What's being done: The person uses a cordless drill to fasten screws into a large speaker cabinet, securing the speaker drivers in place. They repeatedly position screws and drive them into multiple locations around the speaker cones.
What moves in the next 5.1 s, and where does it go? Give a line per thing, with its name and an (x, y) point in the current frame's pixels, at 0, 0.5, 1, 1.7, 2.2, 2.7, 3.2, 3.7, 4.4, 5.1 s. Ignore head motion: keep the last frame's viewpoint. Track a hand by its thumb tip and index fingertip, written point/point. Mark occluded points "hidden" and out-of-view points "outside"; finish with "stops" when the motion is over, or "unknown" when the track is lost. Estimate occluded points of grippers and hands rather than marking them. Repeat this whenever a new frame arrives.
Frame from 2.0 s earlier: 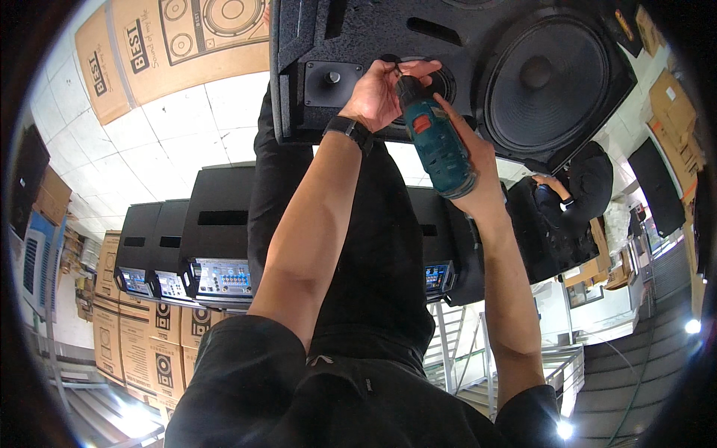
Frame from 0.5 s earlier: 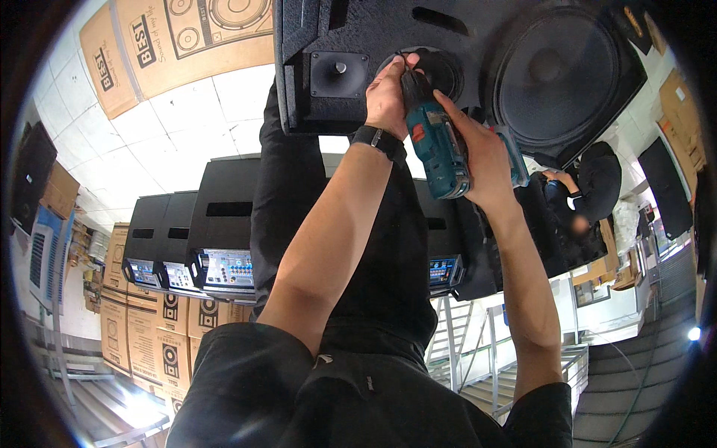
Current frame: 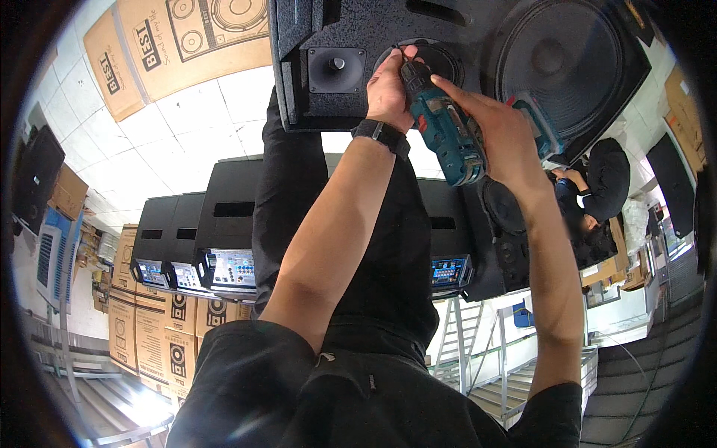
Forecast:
teal cordless drill: (447, 131) (438, 121) (429, 122) (434, 117) (433, 117) (436, 115) (437, 116) (436, 115) (431, 117) (428, 119)
left hand: (396, 53)/(412, 54) (387, 38)/(430, 47) (391, 43)/(437, 52) (393, 42)/(442, 52) (393, 36)/(436, 51) (396, 36)/(436, 48) (396, 36)/(442, 50) (393, 39)/(430, 48) (392, 39)/(432, 42) (391, 35)/(425, 42)
right hand: (460, 137)/(436, 78) (454, 131)/(425, 66) (432, 143)/(424, 67) (433, 140)/(427, 60) (432, 137)/(429, 61) (429, 135)/(429, 60) (432, 137)/(431, 63) (429, 136)/(430, 62) (431, 138)/(426, 62) (434, 140)/(425, 63)

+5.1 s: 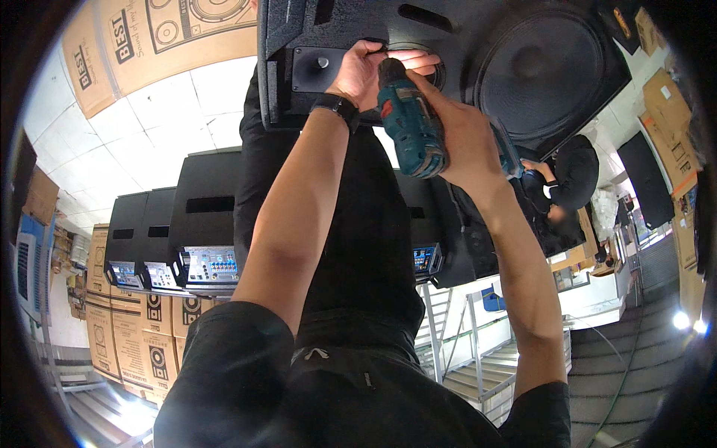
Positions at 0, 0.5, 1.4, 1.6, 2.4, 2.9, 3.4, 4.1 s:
teal cordless drill: (411, 123) (408, 121) (411, 120) (409, 123) (409, 118) (405, 113) (408, 109) (411, 111)
left hand: (379, 38)/(413, 47) (380, 40)/(410, 53) (387, 44)/(439, 57) (383, 41)/(427, 53) (377, 44)/(424, 53) (381, 43)/(430, 52) stops
right hand: (415, 143)/(413, 70) (413, 140)/(408, 68) (421, 129)/(404, 68) (420, 134)/(403, 70) (425, 133)/(404, 66) (400, 145)/(408, 66) (391, 136)/(414, 65) (388, 132)/(413, 69)

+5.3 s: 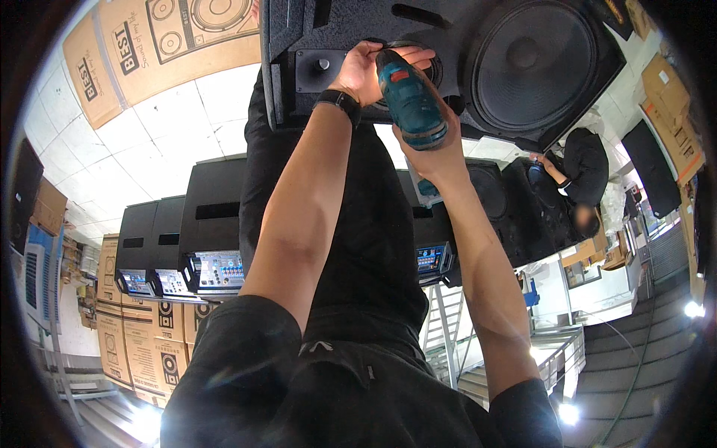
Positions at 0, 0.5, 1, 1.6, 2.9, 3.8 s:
teal cordless drill: (411, 103) (413, 103) (408, 99) (387, 112) (421, 230) (415, 271)
small black screw: hidden hidden hidden hidden (376, 93) (367, 185)
left hand: (379, 45)/(421, 50) (380, 45)/(421, 50) (380, 47)/(420, 51) (386, 44)/(429, 50) (371, 103)/(368, 90) (358, 181)/(363, 174)
right hand: (391, 127)/(412, 73) (391, 124)/(414, 66) (388, 124)/(413, 55) (380, 132)/(405, 64) (410, 228)/(437, 187) (409, 269)/(422, 236)

